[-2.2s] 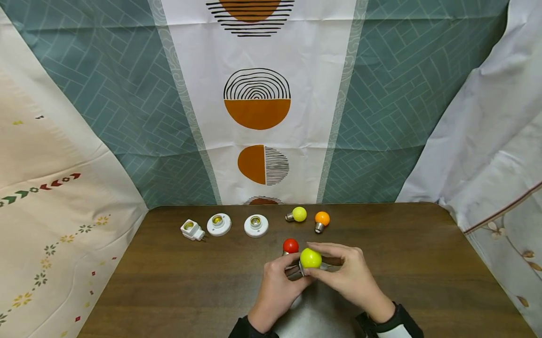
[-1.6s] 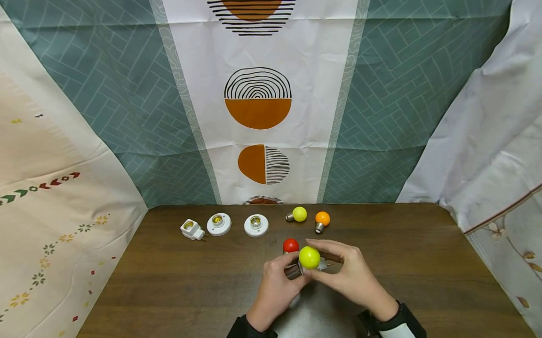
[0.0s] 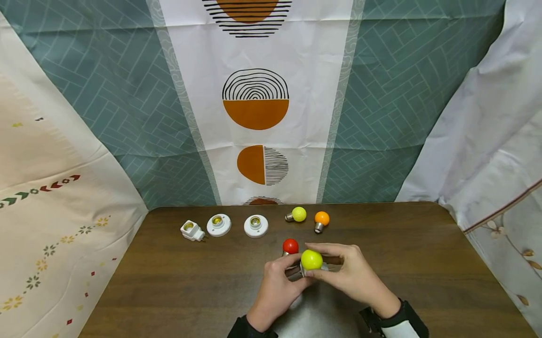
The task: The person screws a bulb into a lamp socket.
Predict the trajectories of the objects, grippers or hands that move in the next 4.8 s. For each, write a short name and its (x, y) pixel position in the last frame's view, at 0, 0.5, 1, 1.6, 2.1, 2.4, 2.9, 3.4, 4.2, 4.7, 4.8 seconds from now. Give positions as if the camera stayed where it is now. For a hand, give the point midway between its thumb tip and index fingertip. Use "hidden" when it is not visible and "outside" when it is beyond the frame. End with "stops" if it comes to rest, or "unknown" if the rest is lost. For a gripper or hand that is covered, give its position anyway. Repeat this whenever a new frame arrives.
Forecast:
yellow-green light bulb: (312, 260) (311, 260) (311, 259) (310, 256) (307, 254) (308, 254) (310, 256) (311, 257) (339, 225) (374, 205) (382, 201)
white plug-in lamp socket: (307, 271) (306, 271) (309, 269) (312, 268) (310, 267) (310, 267) (312, 268) (313, 270) (335, 238) (368, 216) (376, 212)
left hand: (311, 267) (310, 266) (309, 265) (307, 263) (306, 262) (305, 262) (307, 264) (308, 266) (286, 247) (270, 242) (267, 242)
right hand: (305, 260) (306, 260) (305, 259) (307, 258) (313, 259) (312, 262) (309, 267) (308, 267) (334, 237) (368, 214) (375, 212)

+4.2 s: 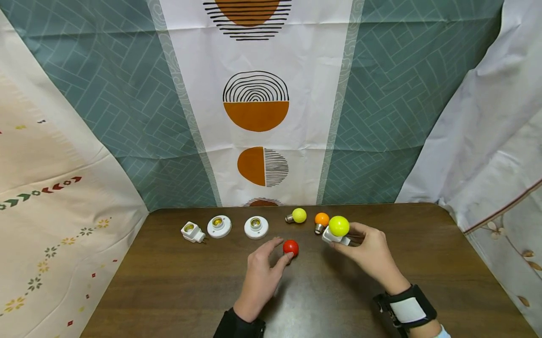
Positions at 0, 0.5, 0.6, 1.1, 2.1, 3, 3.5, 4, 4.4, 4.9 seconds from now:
yellow-green light bulb: (339, 226) (374, 205) (382, 202) (396, 204) (403, 210) stops
white plug-in lamp socket: (335, 238) (368, 217) (375, 212) (391, 215) (397, 219) (400, 223) stops
left hand: (287, 248) (270, 243) stops
right hand: (334, 238) (368, 215) (375, 213) (392, 215) (399, 221) (399, 203) (362, 211) (341, 228) (335, 233) (334, 235)

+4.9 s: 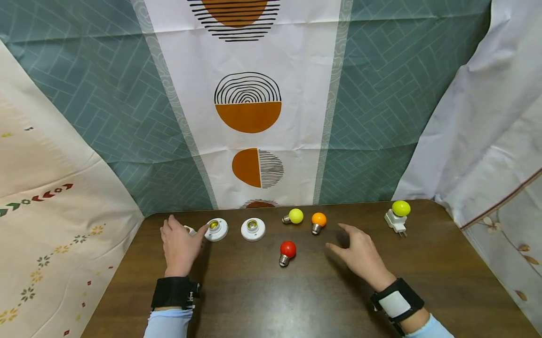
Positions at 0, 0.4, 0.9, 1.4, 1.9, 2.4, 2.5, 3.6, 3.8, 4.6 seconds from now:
white plug-in lamp socket: (190, 231) (190, 231) (188, 234) (189, 236) (201, 224) (242, 235) (249, 240) (265, 250) (265, 249) (275, 252)
red light bulb: (288, 251) (288, 251) (288, 251) (288, 251) (288, 251) (288, 251) (288, 251) (287, 254) (297, 256) (316, 247)
left hand: (184, 222) (180, 228) (184, 235) (185, 237) (200, 222) (241, 233) (249, 237) (265, 246) (265, 246) (275, 251)
right hand: (331, 235) (329, 236) (329, 236) (329, 237) (329, 236) (325, 237) (321, 238) (286, 255) (291, 256) (309, 247)

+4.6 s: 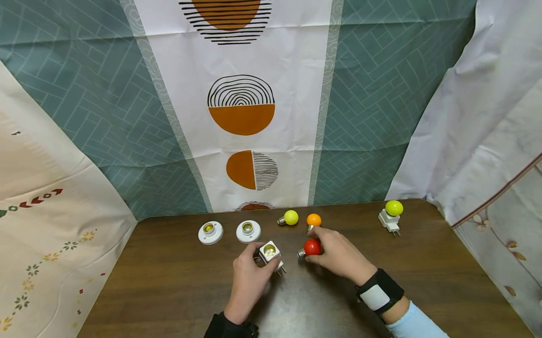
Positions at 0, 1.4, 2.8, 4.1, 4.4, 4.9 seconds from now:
white plug-in lamp socket: (270, 253) (291, 257) (292, 262) (294, 263) stops
red light bulb: (311, 248) (305, 237) (296, 249) stops
left hand: (270, 253) (290, 257) (292, 257) (296, 256) stops
right hand: (304, 248) (301, 240) (290, 251) stops

